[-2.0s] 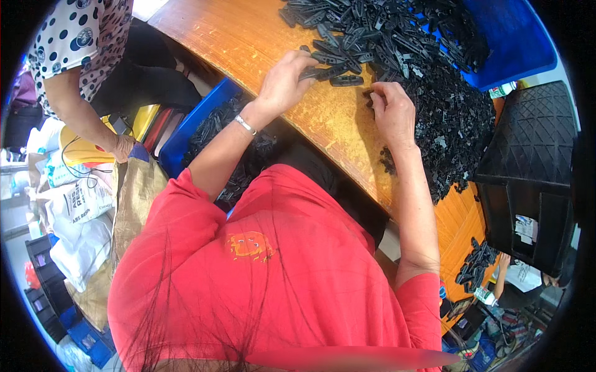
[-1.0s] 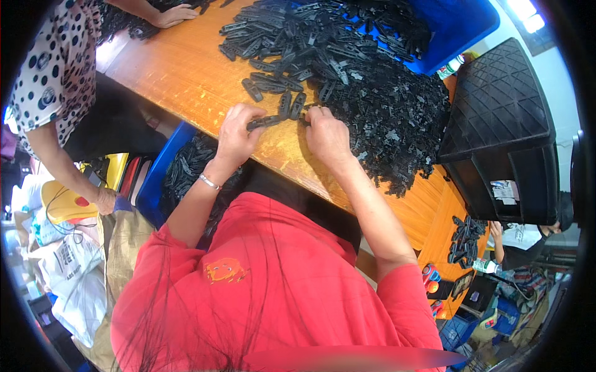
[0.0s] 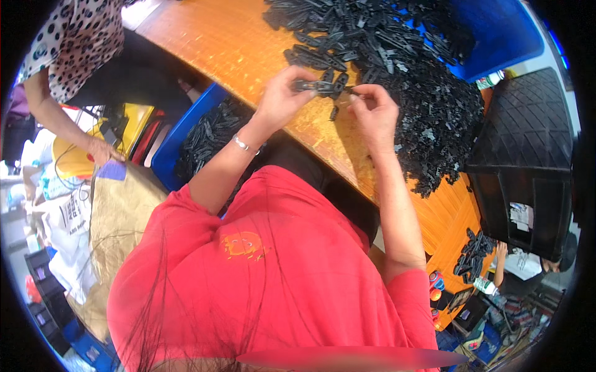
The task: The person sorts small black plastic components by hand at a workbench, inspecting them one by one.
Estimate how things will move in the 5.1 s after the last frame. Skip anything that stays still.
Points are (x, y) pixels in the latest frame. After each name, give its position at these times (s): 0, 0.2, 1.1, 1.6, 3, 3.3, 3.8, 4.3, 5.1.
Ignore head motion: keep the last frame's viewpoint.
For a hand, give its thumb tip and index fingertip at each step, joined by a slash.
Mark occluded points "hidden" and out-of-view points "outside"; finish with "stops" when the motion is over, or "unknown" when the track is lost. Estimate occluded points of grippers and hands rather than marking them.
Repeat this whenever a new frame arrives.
long black plastic clip: (315, 86) (320, 86) (322, 96) (322, 93) (294, 107) (267, 101) (262, 137) (257, 161) hidden
small black plastic insert: (347, 90) (342, 90) (333, 92) (332, 92) hidden hidden hidden hidden hidden
left hand: (312, 94)/(311, 79) (322, 95)/(322, 80) (320, 89)/(328, 84) (319, 97)/(327, 81) (292, 101)/(295, 86) (266, 101)/(267, 81) (261, 131)/(267, 116) (261, 152)/(265, 148) (276, 111)/(277, 110)
right hand: (352, 97)/(353, 90) (342, 95)/(348, 89) (336, 94)/(341, 91) (335, 95)/(340, 92) (306, 121)/(312, 120) (322, 118)/(326, 119) (352, 114)/(357, 114) (330, 115)/(337, 107) (337, 119)/(339, 111)

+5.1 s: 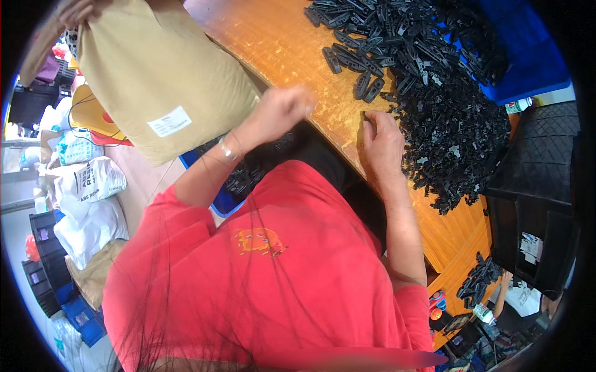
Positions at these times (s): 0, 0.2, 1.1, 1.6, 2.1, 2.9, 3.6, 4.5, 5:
long black plastic clip: (332, 60) (332, 60) (349, 80) (345, 87) (351, 104) (341, 106) (338, 104) (340, 103) (334, 103)
small black plastic insert: (364, 115) (362, 119) (358, 90) hidden hidden hidden hidden hidden hidden
left hand: (309, 107)/(310, 106) (322, 65)/(331, 48) (350, 89)/(357, 75) (350, 99)/(355, 88) (344, 83)/(353, 74) outside outside outside outside
right hand: (367, 123)/(370, 116) (366, 125)/(369, 119) (362, 95)/(365, 89) (363, 99)/(364, 92) (348, 114)/(357, 108) (343, 113)/(350, 107) (341, 113)/(348, 108) (343, 112)/(349, 107) (339, 111)/(344, 106)

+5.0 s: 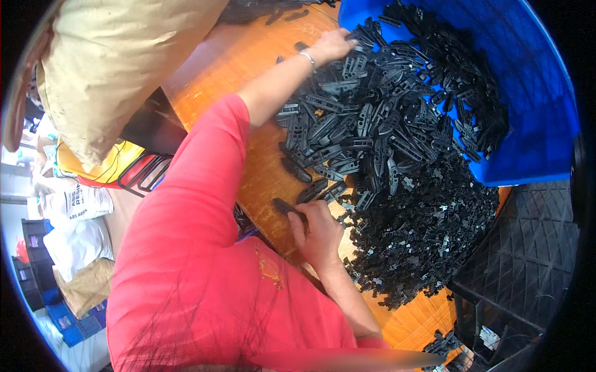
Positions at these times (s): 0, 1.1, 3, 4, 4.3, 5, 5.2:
long black plastic clip: (287, 208) (291, 205) (304, 197) (326, 199) (315, 207) hidden hidden
long black plastic clip: hidden hidden hidden (293, 180) (297, 184) (283, 188) (296, 204)
left hand: (356, 43)/(350, 36) (369, 74)/(368, 59) (324, 105)/(320, 83) (279, 172)/(281, 153) (284, 185)/(283, 173) (267, 194)/(268, 189) (282, 204)/(292, 201)
right hand: (293, 214)/(299, 209) (296, 211)/(303, 206) (309, 203)/(316, 200) (331, 200)/(331, 203) (321, 209)/(321, 213) (274, 241)/(278, 238) (348, 226)/(350, 222)

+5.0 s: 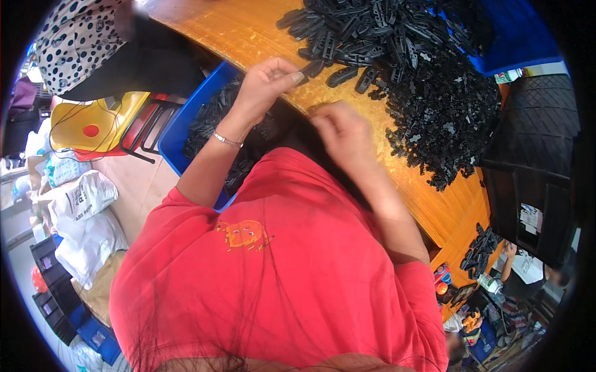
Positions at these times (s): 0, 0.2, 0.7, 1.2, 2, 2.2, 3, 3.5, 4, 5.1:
long black plastic clip: (310, 72) (328, 80) (338, 85) (338, 87) (331, 97) (327, 115) hidden hidden hidden hidden
small black plastic insert: hidden (374, 95) (374, 103) (348, 91) hidden hidden hidden hidden hidden hidden
left hand: (296, 77)/(295, 75) (316, 79)/(324, 77) (325, 82)/(338, 78) (330, 90)/(339, 75) (331, 111)/(335, 92) (329, 128)/(336, 110) (237, 141)/(236, 137) (251, 111)/(247, 101) (246, 99)/(244, 97) (261, 95)/(265, 95)
right hand: (315, 120)/(319, 115) (380, 98)/(381, 94) (379, 111)/(379, 104) (348, 97)/(359, 94) (331, 116)/(341, 111) (323, 134)/(336, 127) (320, 135)/(326, 136) (333, 123)/(339, 129) stops

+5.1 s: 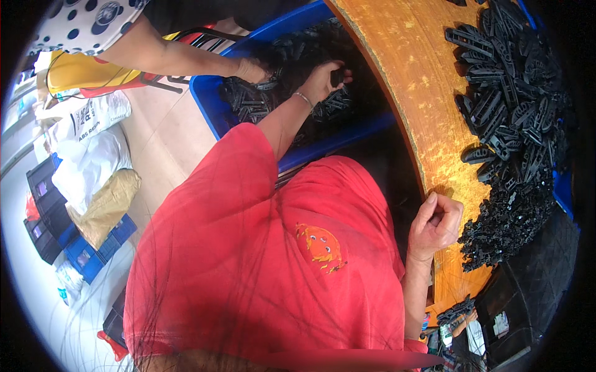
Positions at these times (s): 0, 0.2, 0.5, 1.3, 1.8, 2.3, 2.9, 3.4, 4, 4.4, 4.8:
long black plastic clip: (337, 77) (318, 93) (317, 104) (314, 122) (321, 135) hidden hidden hidden hidden hidden hidden
left hand: (340, 63)/(344, 64) (331, 75)/(329, 81) (330, 87)/(327, 94) (326, 107)/(324, 108) (335, 123)/(335, 122) (332, 131)/(333, 132) (330, 138)/(332, 134) stops

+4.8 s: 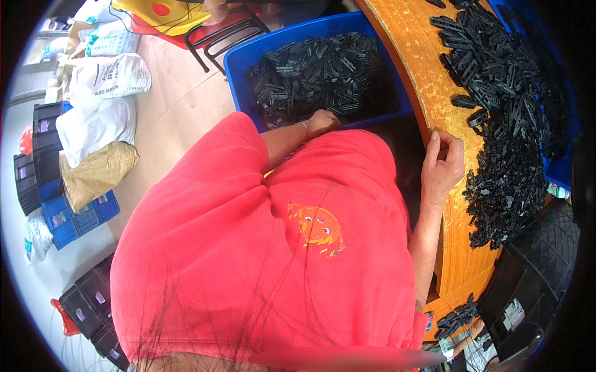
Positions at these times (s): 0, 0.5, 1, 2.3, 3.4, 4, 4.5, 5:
left hand: (338, 128)/(340, 128) (338, 126)/(339, 127) (344, 67)/(349, 74) (336, 85)/(335, 68) (279, 118)/(280, 98) (298, 130)/(298, 115) (295, 137)/(295, 139) (297, 126)/(298, 124)

